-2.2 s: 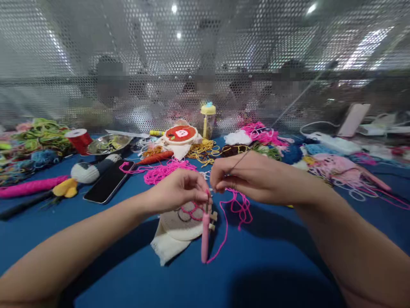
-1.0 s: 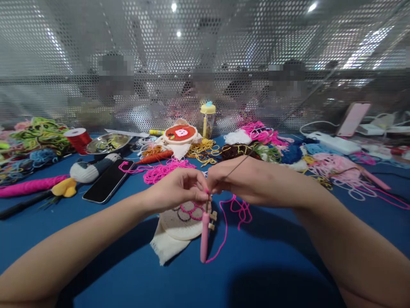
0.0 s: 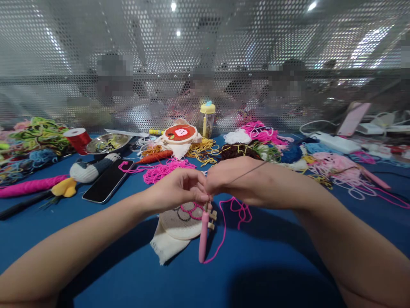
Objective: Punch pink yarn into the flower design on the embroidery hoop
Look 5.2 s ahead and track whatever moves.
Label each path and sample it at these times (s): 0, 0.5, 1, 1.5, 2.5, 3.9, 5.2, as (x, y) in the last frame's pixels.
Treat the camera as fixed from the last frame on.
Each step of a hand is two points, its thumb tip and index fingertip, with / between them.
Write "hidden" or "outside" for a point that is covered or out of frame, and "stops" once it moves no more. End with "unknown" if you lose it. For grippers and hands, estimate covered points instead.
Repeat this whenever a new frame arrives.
pink punch needle: (204, 231) (204, 231) (204, 231) (204, 232) (205, 233) (206, 235) (211, 225)
thin wire needle threader: (249, 172) (249, 172) (241, 162) (245, 170) (229, 148) (238, 162) (227, 167)
left hand: (210, 200)/(204, 194) (210, 200)/(206, 196) (210, 199)/(203, 196) (209, 201)/(205, 197) (209, 199)/(203, 199) (210, 200)/(200, 199) (205, 186)/(203, 186)
right hand: (217, 186)/(209, 199) (215, 187)/(209, 200) (217, 188)/(209, 200) (216, 190)/(208, 203) (212, 187)/(207, 193) (215, 189)/(209, 202) (208, 171)/(209, 178)

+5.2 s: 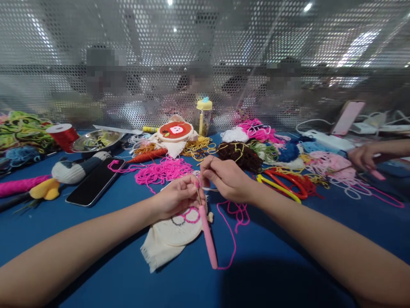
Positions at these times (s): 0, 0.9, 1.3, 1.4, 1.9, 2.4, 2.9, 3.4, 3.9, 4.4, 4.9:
pink punch needle: (207, 231) (207, 229) (208, 229) (208, 229) (204, 230) (205, 233) (201, 231) (193, 213) (197, 222) stops
thin wire needle threader: (224, 168) (218, 166) hidden hidden hidden hidden hidden (183, 187) (177, 179) (176, 184) (176, 183)
pink yarn strand: (236, 214) (233, 212) (236, 213) (236, 213) (237, 214) (237, 214) (237, 213) (240, 214) (235, 185) stops
left hand: (200, 188)/(198, 188) (202, 188)/(201, 188) (203, 189)/(203, 188) (203, 189)/(203, 188) (204, 190)/(202, 189) (203, 190)/(200, 192) (202, 187)/(199, 190) (197, 173)/(191, 176) (197, 173)/(192, 177) (192, 169)/(189, 173) (200, 178)/(197, 179)
right hand: (203, 172)/(204, 180) (207, 176)/(206, 187) (209, 179)/(204, 188) (210, 179)/(204, 187) (206, 183)/(202, 191) (206, 183)/(201, 190) (205, 177)/(209, 188) (194, 196)/(199, 207) (190, 195)/(194, 208) stops

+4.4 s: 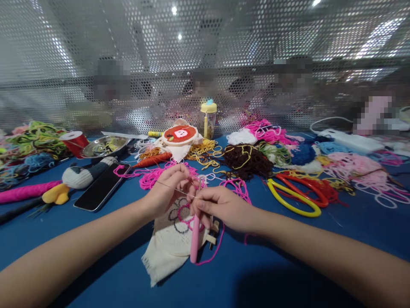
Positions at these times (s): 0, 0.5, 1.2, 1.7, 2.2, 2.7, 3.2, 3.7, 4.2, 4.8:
pink punch needle: (195, 229) (198, 230) (214, 203) (199, 158) (213, 152) (226, 145) (224, 152) (235, 149) stops
pink yarn strand: (238, 190) (239, 189) (243, 217) (249, 229) (244, 211) stops
left hand: (193, 175)/(190, 179) (201, 184)/(198, 185) (193, 171)/(188, 175) (170, 153)/(170, 154) (178, 155)/(180, 153) (182, 158)/(182, 160) (180, 159)/(174, 164) (186, 167)/(177, 171) (187, 168)/(180, 173) (186, 165)/(179, 170)
right hand: (192, 203)/(198, 216) (194, 201)/(196, 215) (218, 168)/(218, 165) (203, 185)/(200, 186) (240, 140)/(232, 145) (255, 130)/(245, 136) (258, 124)/(240, 137) (268, 120)/(255, 125) (274, 118)/(258, 134) (279, 123)/(260, 143)

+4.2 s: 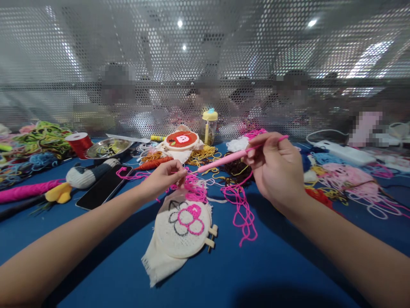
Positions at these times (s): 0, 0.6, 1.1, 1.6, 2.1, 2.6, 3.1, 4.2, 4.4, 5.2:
pink punch needle: (234, 157) (234, 159) (233, 160) (233, 163) (230, 167) (236, 165) (212, 204) (217, 202) (224, 222) outside
embroidery hoop with flower design: (183, 226) (183, 226) (183, 226) (183, 226) (183, 226) (183, 226) (183, 226) (182, 279) (164, 263) (159, 264)
pink yarn strand: (242, 210) (241, 211) (242, 211) (242, 211) (242, 213) (243, 218) (238, 205) (248, 221) (255, 268) (236, 254)
left hand: (189, 172)/(182, 176) (187, 169)/(181, 173) (188, 170)/(181, 174) (188, 171)/(181, 174) (193, 171)/(183, 175) (184, 162)/(185, 167) (176, 200)/(161, 199) (162, 268)/(177, 226) (152, 249)/(163, 219) (144, 239)/(142, 249)
right hand: (269, 130)/(254, 143) (272, 134)/(256, 151) (270, 136)/(255, 151) (271, 134)/(257, 149) (216, 169)/(220, 161) (220, 162)/(220, 170) (199, 202)/(193, 201) (206, 204)/(202, 197) (213, 225)/(207, 201) (204, 305)/(190, 301)

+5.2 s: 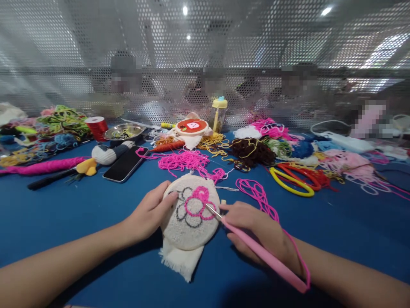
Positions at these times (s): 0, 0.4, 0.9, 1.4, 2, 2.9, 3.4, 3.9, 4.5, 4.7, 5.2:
pink punch needle: (256, 248) (262, 245) (264, 240) (262, 236) (270, 236) (266, 228) (278, 240) (258, 257) (259, 262) (261, 262) (268, 266)
embroidery hoop with flower design: (190, 212) (199, 217) (200, 214) (201, 216) (196, 232) (196, 232) (197, 238) (202, 240) (202, 242) (204, 246) (204, 251)
pink yarn strand: (258, 196) (257, 193) (255, 190) (255, 188) (253, 186) (245, 185) (247, 190) (257, 198) (257, 196) (259, 197) (260, 199)
left hand: (178, 193)/(175, 202) (187, 204)/(193, 200) (188, 204)/(181, 209) (189, 205)/(186, 210) (189, 200)/(195, 206) (188, 201)/(198, 202) (191, 212)/(202, 209) (188, 190)/(200, 208) (205, 207)/(198, 207) (208, 205)/(197, 203) (214, 217)/(209, 219)
right hand: (231, 232)/(223, 225) (232, 226)/(233, 224) (234, 221)/(235, 223) (232, 221)/(232, 215) (236, 224)/(232, 220) (239, 231)/(224, 213) (228, 224)/(225, 230) (223, 227)/(221, 231) (226, 232)/(227, 238) (228, 235)/(224, 235) (229, 239)/(224, 237)

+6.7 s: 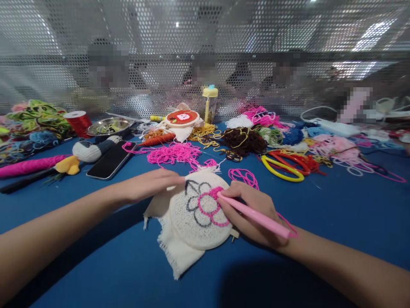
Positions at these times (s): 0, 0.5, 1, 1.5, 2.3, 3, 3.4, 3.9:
pink punch needle: (252, 215) (244, 218) (259, 222) (269, 210) (268, 211) (250, 243) (236, 223) (248, 214)
embroidery hoop with flower design: (201, 210) (200, 212) (191, 221) (189, 221) (190, 223) (191, 226) (191, 201) (184, 210)
pink yarn strand: (244, 178) (247, 180) (243, 181) (238, 177) (240, 180) (244, 185) stops
left hand: (186, 180)/(178, 188) (181, 205)/(186, 196) (173, 200)/(171, 204) (172, 200)/(171, 205) (173, 203)/(174, 202) (178, 231)/(185, 190) (176, 204)/(172, 171) (166, 195)/(170, 173)
right hand: (222, 198)/(223, 203) (220, 202)/(215, 201) (219, 218)/(216, 213) (226, 211)/(224, 205) (225, 218)/(224, 215) (213, 222)/(211, 222) (208, 209)/(213, 206) (214, 222)/(211, 218)

